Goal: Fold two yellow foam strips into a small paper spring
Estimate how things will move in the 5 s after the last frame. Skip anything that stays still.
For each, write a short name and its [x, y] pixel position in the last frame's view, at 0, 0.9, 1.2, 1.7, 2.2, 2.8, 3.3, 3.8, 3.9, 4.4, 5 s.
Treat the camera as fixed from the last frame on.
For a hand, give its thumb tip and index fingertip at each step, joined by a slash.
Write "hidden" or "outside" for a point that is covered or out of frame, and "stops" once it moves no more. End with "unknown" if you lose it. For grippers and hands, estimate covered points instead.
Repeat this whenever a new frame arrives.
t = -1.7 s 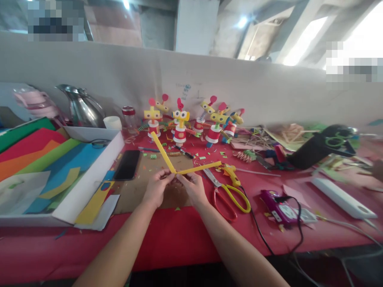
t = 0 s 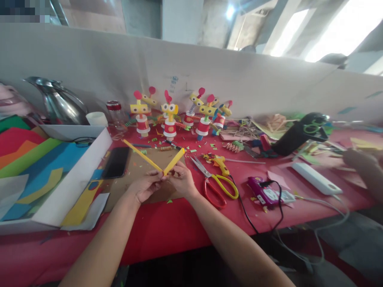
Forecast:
left hand: [166, 175]/[162, 175] [167, 169]/[166, 168] stops
right hand: [162, 175]/[164, 175] [168, 169]/[166, 169] [169, 168]/[168, 167] [170, 167]/[167, 167] [169, 167]/[166, 167] [169, 167]/[166, 168] [170, 167]/[167, 168] [170, 166]/[168, 166] [170, 166]/[168, 166] [167, 169]/[166, 169] [168, 170]/[165, 167]

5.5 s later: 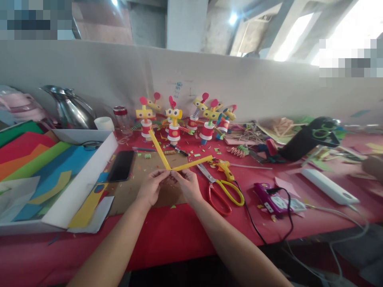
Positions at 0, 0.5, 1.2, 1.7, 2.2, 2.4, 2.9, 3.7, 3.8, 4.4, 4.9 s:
right hand: [173, 171]/[171, 171] [171, 174]/[170, 174] [182, 164]/[180, 167] [167, 175]/[166, 173] [170, 173]/[166, 171] [172, 171]/[170, 168] [172, 171]/[172, 172] [171, 172]/[170, 174] [171, 171]/[170, 175] [172, 170]/[171, 174] [173, 170]/[173, 172]

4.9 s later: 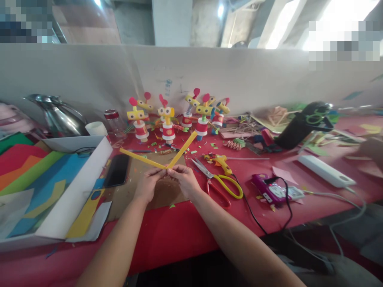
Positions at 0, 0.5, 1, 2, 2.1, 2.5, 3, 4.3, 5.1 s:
joined yellow foam strips: [168, 167] [166, 169] [164, 168] [155, 169] [154, 167] [164, 167] [166, 167] [168, 167] [167, 171]
left hand: [167, 171]/[167, 168] [166, 171]/[162, 167] [167, 171]/[163, 167] [159, 169]/[155, 170] [157, 167]/[154, 168] [164, 170]/[163, 168] [166, 171]/[165, 167] [167, 172]/[164, 166] [167, 173]/[163, 170]
right hand: [168, 170]/[169, 172] [165, 173]/[166, 171] [167, 171]/[165, 173] [201, 150]/[198, 152] [196, 152]/[193, 153] [166, 170]/[164, 169] [169, 169]/[166, 167] [169, 168]/[167, 168] [167, 171]/[165, 169]

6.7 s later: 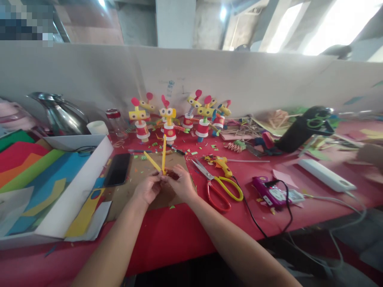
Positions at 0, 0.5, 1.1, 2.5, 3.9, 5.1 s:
left hand: [165, 174]/[162, 171] [167, 170]/[167, 167] [169, 173]/[168, 170] [171, 172]/[170, 171] [169, 171]/[168, 169] [168, 171]/[168, 169]
right hand: [162, 177]/[163, 171] [168, 171]/[167, 171] [169, 173]/[170, 178] [169, 170]/[168, 173] [170, 168]/[169, 170] [169, 170]/[168, 168]

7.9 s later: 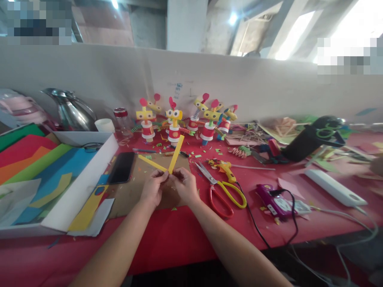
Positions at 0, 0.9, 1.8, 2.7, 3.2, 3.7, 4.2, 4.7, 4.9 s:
right hand: [171, 175]/[171, 175] [171, 173]/[169, 172] [171, 174]/[170, 172] [190, 160]/[190, 164] [173, 171]/[173, 167] [198, 156]/[196, 159] [167, 175]/[165, 169] [172, 171]/[170, 167] [172, 171]/[170, 168]

